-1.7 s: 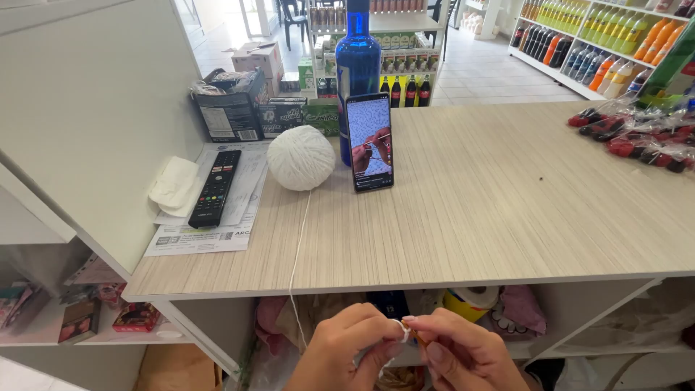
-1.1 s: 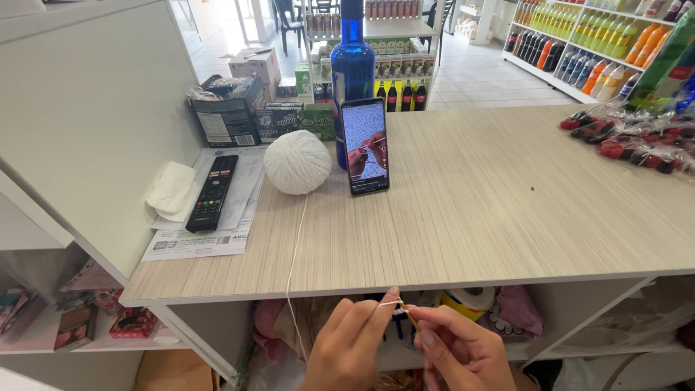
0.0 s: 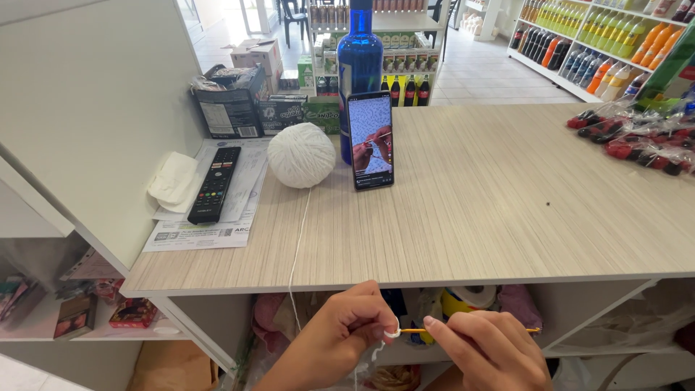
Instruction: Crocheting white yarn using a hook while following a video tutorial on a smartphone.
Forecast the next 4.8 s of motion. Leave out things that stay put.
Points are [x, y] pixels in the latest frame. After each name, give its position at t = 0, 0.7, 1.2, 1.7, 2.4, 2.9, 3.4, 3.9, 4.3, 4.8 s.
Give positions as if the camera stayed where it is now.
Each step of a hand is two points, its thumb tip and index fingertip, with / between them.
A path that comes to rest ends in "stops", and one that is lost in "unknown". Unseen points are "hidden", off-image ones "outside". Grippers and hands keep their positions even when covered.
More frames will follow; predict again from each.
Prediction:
gold crochet hook: [426, 330] [424, 346] [417, 355] [426, 335] [409, 319] [419, 310] [425, 315] [427, 335] [423, 346] [426, 339]
white yarn crochet chain: [386, 339] [391, 351] [394, 361] [408, 331] [398, 314] [400, 321] [395, 327] [390, 340] [390, 352] [410, 340]
left hand: [386, 327]/[391, 343] [371, 337]/[398, 353] [396, 354]/[395, 365] [399, 337]/[413, 336] [390, 311]/[397, 289] [387, 334]/[413, 310] [382, 329]/[406, 328] [388, 334]/[389, 349] [393, 347]/[389, 361] [399, 345]/[408, 349]
right hand: [459, 332]/[429, 323] [457, 353]/[429, 341] [451, 339]/[423, 351] [447, 346]/[419, 313] [429, 333]/[412, 315] [438, 322]/[425, 311] [452, 319]/[438, 310] [451, 334]/[435, 328] [456, 348]/[431, 344] [441, 347]/[415, 317]

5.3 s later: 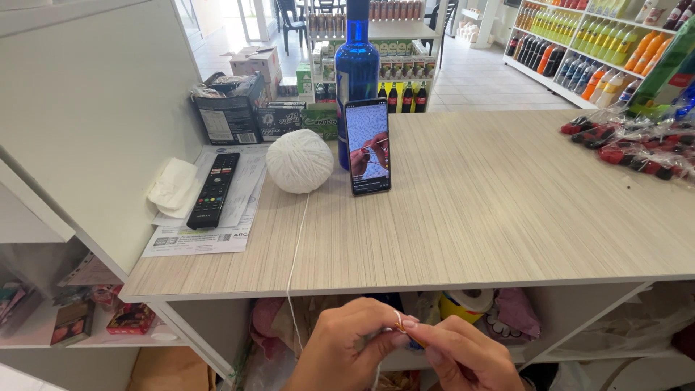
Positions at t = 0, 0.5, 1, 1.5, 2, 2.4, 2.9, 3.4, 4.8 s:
gold crochet hook: [416, 338] [414, 338] [417, 323] [418, 317] [428, 331] [417, 332] [414, 333] [420, 320] [418, 332]
white yarn crochet chain: [397, 324] [394, 317] [402, 309] [398, 316] [395, 331] [398, 325] [396, 322] [401, 317] [397, 334]
left hand: [407, 333]/[413, 326] [391, 321]/[397, 320] [399, 312]/[405, 292] [395, 320]/[406, 317] [390, 322]/[398, 335] [399, 336]/[411, 330] [380, 325]/[404, 302] [385, 323]/[414, 301] [389, 329]/[404, 339]
right hand: [429, 347]/[409, 325] [428, 344]/[409, 329] [427, 332]/[413, 316] [448, 324]/[427, 313] [474, 328]/[434, 326] [432, 342]/[408, 313] [430, 341]/[411, 324] [432, 333]/[421, 314] [444, 332]/[423, 328]

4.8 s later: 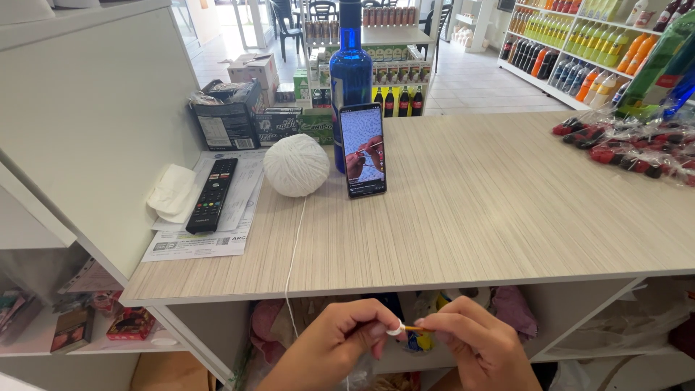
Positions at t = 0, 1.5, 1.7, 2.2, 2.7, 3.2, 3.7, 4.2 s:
left hand: [386, 326]/[401, 335] [379, 332]/[406, 315] [378, 333]/[405, 322] [350, 339]/[395, 340] [382, 329]/[396, 332] [368, 328]/[392, 305] [383, 323]/[404, 301] [378, 336]/[404, 320]
right hand: [440, 328]/[419, 324] [459, 319]/[428, 310] [449, 318]/[433, 313] [459, 325]/[430, 325] [430, 338]/[406, 308] [423, 340]/[403, 321] [426, 330]/[413, 312] [458, 329]/[427, 313]

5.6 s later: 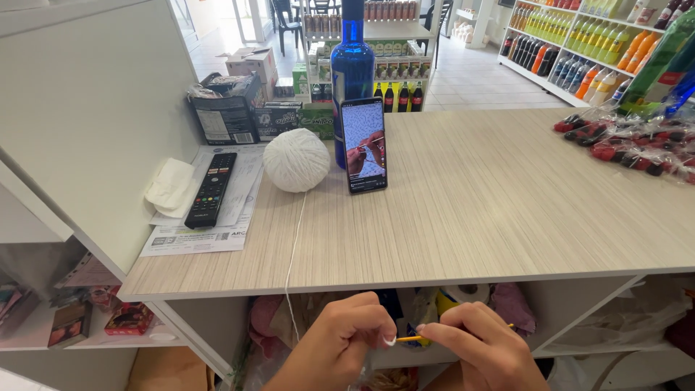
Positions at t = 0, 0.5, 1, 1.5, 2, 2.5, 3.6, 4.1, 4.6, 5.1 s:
gold crochet hook: [414, 338] [409, 349] [418, 338] [405, 331] [406, 322] [410, 317] [410, 335] [404, 319] [411, 317] [410, 327]
white yarn crochet chain: [389, 341] [388, 347] [398, 326] [392, 313] [393, 315] [389, 314] [394, 317] [392, 304] [395, 305] [396, 314]
left hand: [353, 340]/[387, 348] [362, 342]/[384, 355] [383, 330]/[408, 317] [385, 318]/[398, 304] [396, 319]/[402, 305] [386, 324]/[398, 315] [391, 324]/[403, 310] [384, 301]/[384, 288] [390, 305]/[390, 293] [393, 315]/[394, 305]
right hand: [442, 350]/[422, 332] [429, 346]/[408, 342] [429, 342]/[411, 312] [417, 342]/[402, 317] [417, 332]/[407, 314] [442, 322]/[421, 310] [424, 344]/[406, 321] [424, 335]/[407, 314] [433, 333]/[419, 321] [427, 336]/[414, 311]

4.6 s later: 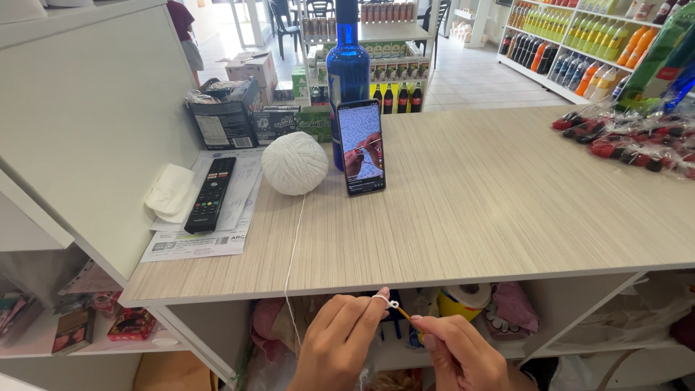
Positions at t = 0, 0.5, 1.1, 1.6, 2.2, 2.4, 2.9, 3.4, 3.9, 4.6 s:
gold crochet hook: [407, 316] [407, 327] [399, 322] [396, 322] [405, 314] [403, 318] [409, 318] [419, 324] [408, 344] [407, 343]
white yarn crochet chain: [391, 304] [391, 314] [389, 313] [387, 314] [392, 303] [392, 309] [395, 322] [389, 328] [391, 339] [392, 332]
left hand: [386, 305]/[385, 293] [389, 314]/[390, 304] [388, 311]/[387, 306] [368, 319]/[386, 309] [381, 303]/[389, 297] [386, 312]/[396, 307] [389, 320]/[397, 323] [377, 324]/[392, 331] [388, 337]/[393, 348] [386, 331]/[392, 339]
right hand: [429, 332]/[415, 320] [424, 335]/[410, 310] [423, 338]/[405, 323] [423, 341]/[404, 324] [423, 324]/[409, 311] [417, 329]/[402, 314] [434, 325]/[416, 313] [446, 319]/[426, 316] [426, 356]/[404, 333] [420, 354]/[400, 323]

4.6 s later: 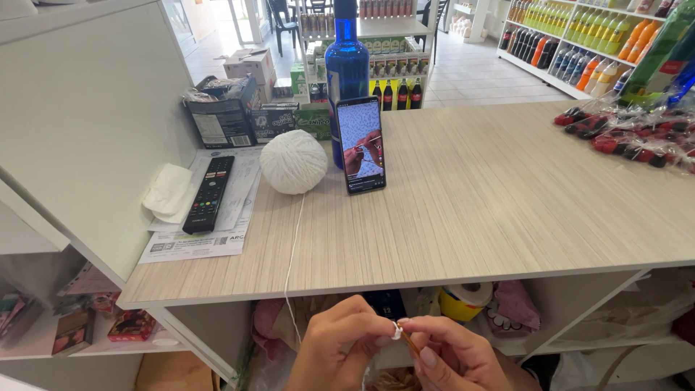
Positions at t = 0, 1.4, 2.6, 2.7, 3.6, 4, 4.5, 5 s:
gold crochet hook: [410, 343] [418, 332] [359, 296] [353, 298] [329, 298] [346, 287] [358, 269] [380, 296]
white yarn crochet chain: [395, 332] [406, 328] [363, 333] [356, 324] [324, 296] [333, 277] [358, 278] [372, 297]
left hand: [389, 331]/[395, 339] [395, 335]/[405, 331] [374, 304]/[379, 315] [364, 304]/[368, 314] [333, 291]/[335, 293] [340, 270]/[342, 277] [365, 276]/[362, 285] [377, 298]/[375, 300]
right hand: [423, 354]/[403, 322] [428, 347]/[414, 316] [369, 311]/[370, 304] [362, 313]/[360, 296] [373, 194]/[371, 187] [370, 223]/[359, 223] [369, 287]/[356, 265] [388, 301]/[372, 279]

